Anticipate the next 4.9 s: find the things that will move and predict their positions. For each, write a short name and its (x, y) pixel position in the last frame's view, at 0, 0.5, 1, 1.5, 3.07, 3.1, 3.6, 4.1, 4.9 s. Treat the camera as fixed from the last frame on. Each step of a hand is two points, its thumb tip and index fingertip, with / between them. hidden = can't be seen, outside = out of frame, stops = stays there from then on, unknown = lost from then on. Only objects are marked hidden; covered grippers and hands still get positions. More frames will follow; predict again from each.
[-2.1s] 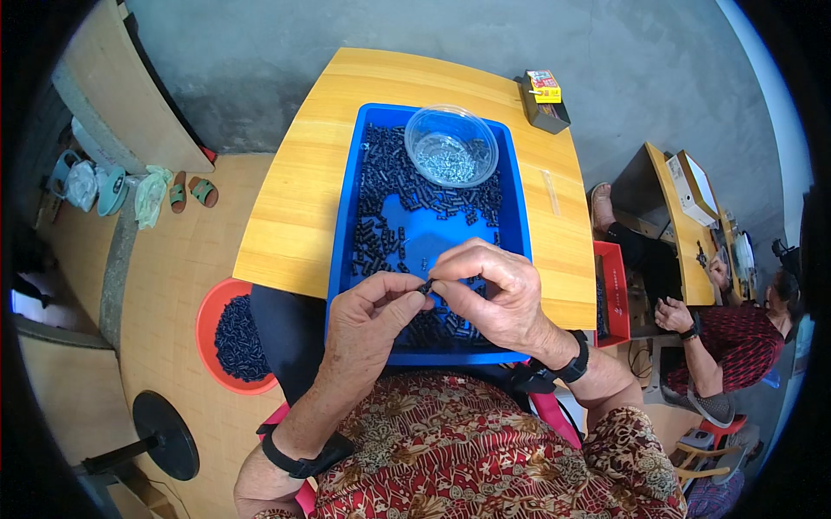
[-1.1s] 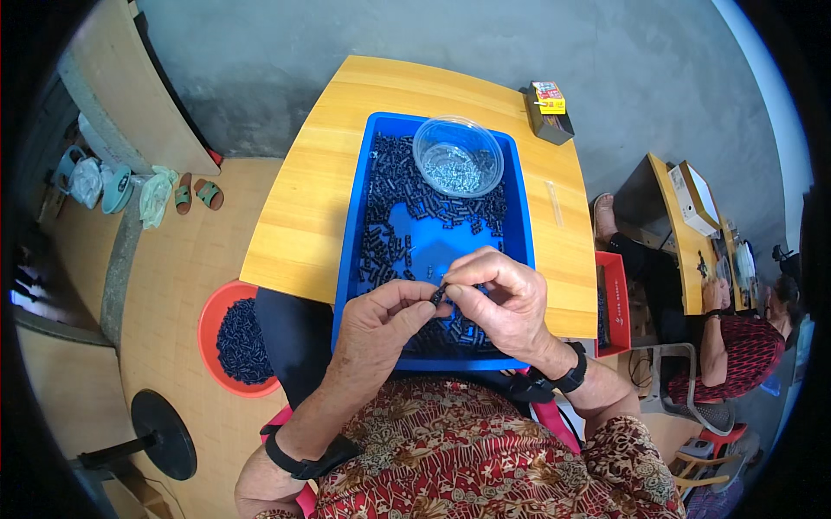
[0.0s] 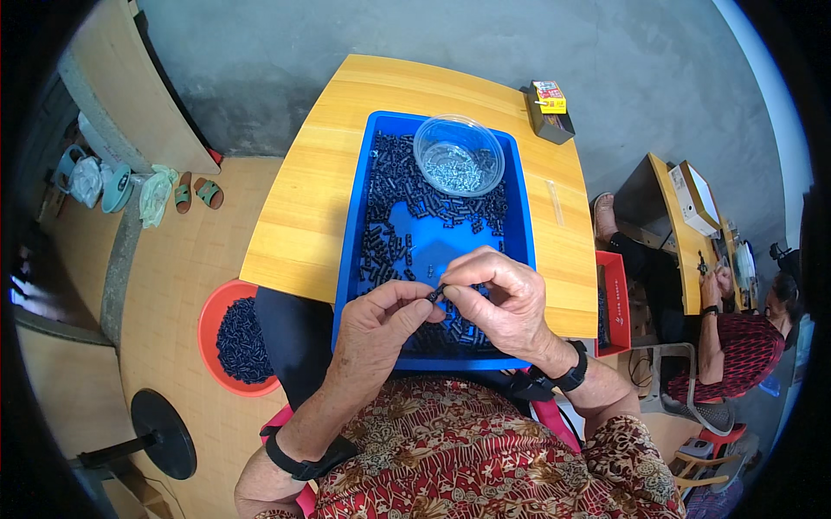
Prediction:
left hand: (431, 307)/(433, 291) (431, 307)/(434, 294) (429, 307)/(434, 296) (426, 310)/(434, 300) (429, 304)/(438, 301) (430, 305)/(439, 302) (428, 304)/(438, 302) (436, 311)/(444, 309) (419, 287)/(435, 296)

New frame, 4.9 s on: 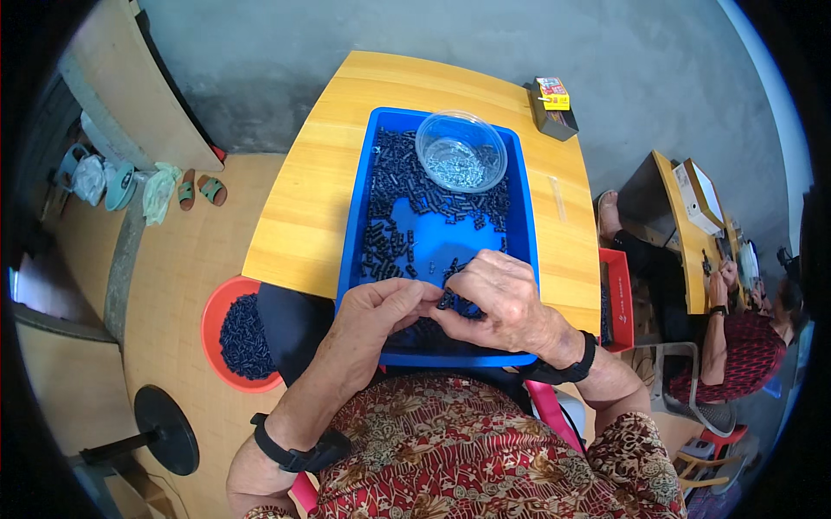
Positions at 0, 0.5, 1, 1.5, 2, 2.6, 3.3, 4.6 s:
small black plastic sleeve: hidden hidden hidden hidden hidden (445, 279) (442, 292) (448, 306)
left hand: (419, 284)/(436, 293) (433, 299)/(440, 302) (220, 298)/(224, 294) (211, 326)/(212, 317) (291, 317)/(301, 306) (400, 304)/(408, 290) (435, 289)/(441, 291) (444, 308)/(443, 306)
right hand: (440, 306)/(464, 298) (440, 313)/(459, 305) (458, 289)/(460, 273) (480, 260)/(484, 253) (476, 266)/(476, 261) (460, 289)/(463, 278) (456, 306)/(452, 291) (455, 320)/(454, 301)

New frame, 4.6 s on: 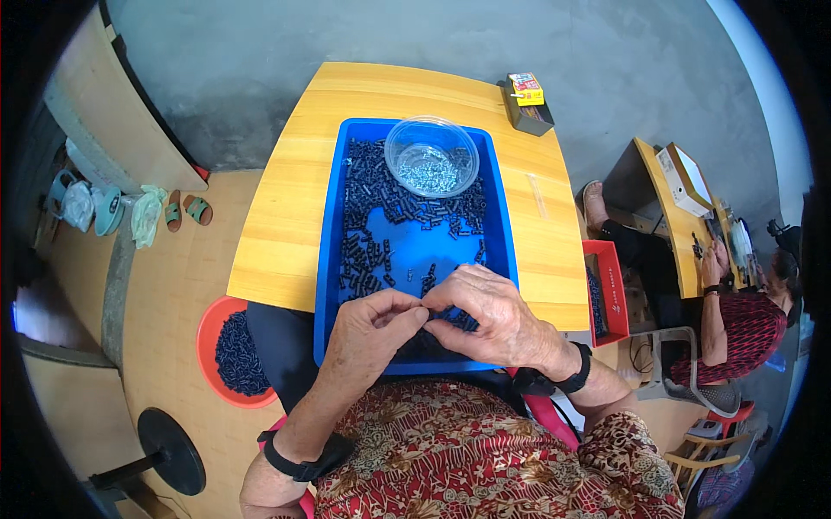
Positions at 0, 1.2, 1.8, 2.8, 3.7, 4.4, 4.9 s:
small black plastic sleeve: (427, 311) (342, 294) (379, 297) (413, 309) (412, 310) hidden hidden
tiny metal insert: hidden hidden (404, 271) (412, 306) hidden hidden hidden
left hand: (424, 314)/(424, 311) (340, 301)/(343, 289) (377, 305)/(379, 296) (410, 319)/(407, 308) (411, 317)/(413, 310) (406, 313)/(411, 303) (407, 311)/(411, 303)
right hand: (435, 325)/(431, 306) (401, 253)/(403, 248) (409, 276)/(403, 267) (428, 307)/(426, 306) (427, 321)/(424, 311) (420, 323)/(416, 303) (418, 322)/(418, 304)

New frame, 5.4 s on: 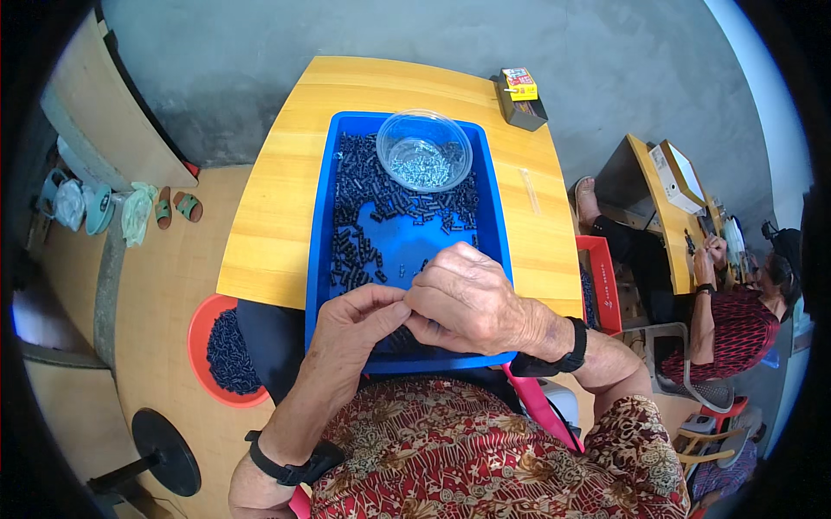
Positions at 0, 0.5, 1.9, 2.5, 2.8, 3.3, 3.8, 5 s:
small black plastic sleeve: hidden (351, 299) (348, 303) (347, 305) (345, 303) (383, 279) (402, 278) (426, 293)
small black plastic cap: hidden hidden hidden hidden hidden (417, 264) (421, 272) (430, 285)
left hand: (407, 306)/(413, 299) (348, 307)/(344, 301) (346, 314)/(340, 305) (347, 315)/(339, 305) (343, 312)/(337, 303) (384, 287)/(387, 278) (403, 286)/(408, 277) (423, 302)/(423, 292)
right hand: (417, 316)/(419, 301) (477, 221)/(475, 212) (471, 225)/(467, 218) (450, 233)/(443, 222) (447, 236)/(442, 226) (426, 272)/(418, 260) (429, 273)/(423, 263) (436, 287)/(429, 275)

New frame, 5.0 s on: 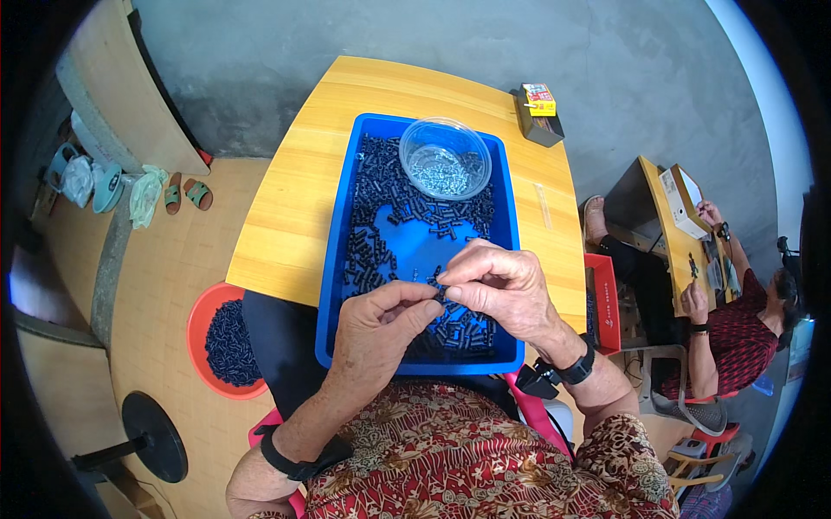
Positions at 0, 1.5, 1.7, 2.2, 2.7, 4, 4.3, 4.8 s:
left hand: (436, 307)/(436, 298) (428, 299)/(439, 297) (429, 296)/(441, 294) (440, 295)/(452, 301) (438, 305)/(446, 309) (200, 324)/(202, 316) (226, 314)/(231, 300) (330, 320)/(338, 303)
right hand: (450, 293)/(444, 281) (438, 310)/(438, 278) (439, 308)/(442, 277) (446, 308)/(450, 278) (444, 314)/(458, 305) (481, 246)/(483, 237) (475, 238)/(473, 227) (452, 245)/(448, 236)

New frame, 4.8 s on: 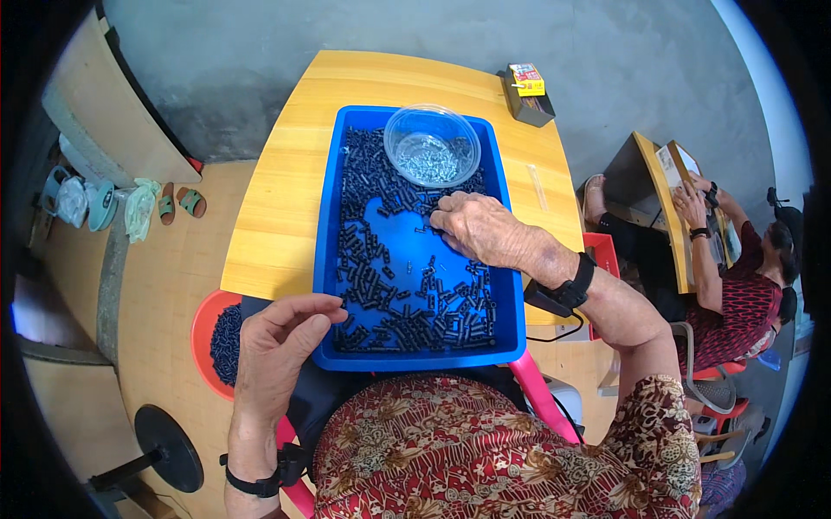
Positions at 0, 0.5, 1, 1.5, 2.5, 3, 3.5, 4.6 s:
small black plastic sleeve: hidden hidden hidden hidden (422, 266) (416, 284) (425, 291) (427, 287)
left hand: (325, 321)/(332, 302) (334, 320)/(339, 304) (336, 319)/(342, 304) (354, 315)/(361, 304) (382, 303)/(386, 293) (414, 298)/(418, 286) (418, 292)/(423, 288) (421, 286)/(425, 283)
right hand: (447, 234)/(442, 224) (431, 244)/(429, 237) (447, 238)/(444, 229) (442, 237)/(438, 232) (440, 271)/(436, 261) (431, 300)/(430, 283) stops

